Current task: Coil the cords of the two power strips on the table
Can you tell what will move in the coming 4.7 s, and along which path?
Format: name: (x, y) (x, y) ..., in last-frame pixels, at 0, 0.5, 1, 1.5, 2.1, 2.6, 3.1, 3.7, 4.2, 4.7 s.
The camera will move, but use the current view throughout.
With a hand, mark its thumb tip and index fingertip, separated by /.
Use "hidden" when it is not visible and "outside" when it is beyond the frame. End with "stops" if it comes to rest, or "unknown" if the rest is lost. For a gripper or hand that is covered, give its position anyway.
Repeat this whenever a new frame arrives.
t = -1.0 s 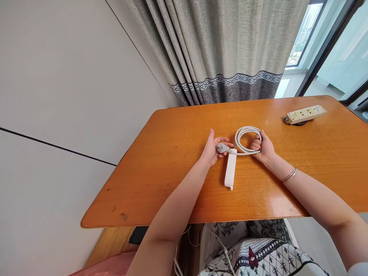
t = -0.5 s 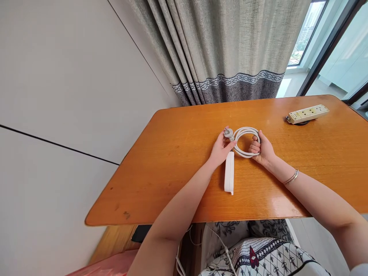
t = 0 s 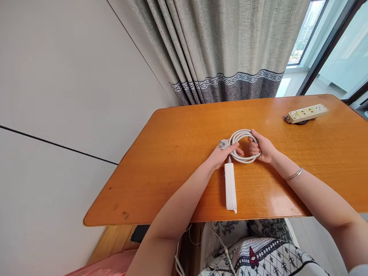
white power strip with coiled cord: (231, 184) (232, 184) (237, 171) (240, 163) (247, 140) (248, 139) (243, 139) (243, 141) (248, 136) (246, 137)
left hand: (242, 142)/(238, 145) (243, 142)/(236, 148) (229, 134)/(224, 139) (224, 135)/(222, 140) (233, 137)/(231, 138) (236, 136)/(236, 140) (232, 134)/(232, 136) (231, 134)/(235, 137) (240, 145)/(239, 136) (239, 147)/(237, 137)
right hand: (250, 127)/(252, 139) (251, 127)/(247, 138) (239, 156)/(227, 149) (231, 172)/(228, 145) (244, 148)/(240, 142) (250, 134)/(244, 131) (245, 136)/(243, 134) (245, 139)/(244, 136) (250, 135)/(248, 132) (248, 136)/(246, 135)

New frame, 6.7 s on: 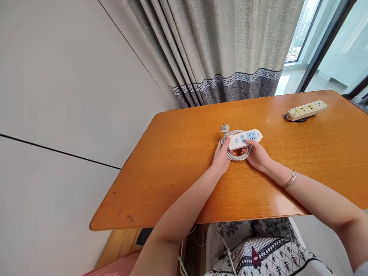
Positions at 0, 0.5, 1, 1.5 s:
white power strip with coiled cord: (244, 140) (243, 140) (244, 139) (261, 138)
right hand: (243, 140)/(243, 139) (245, 136)/(244, 135) (245, 136)/(252, 131) (265, 135)/(267, 133)

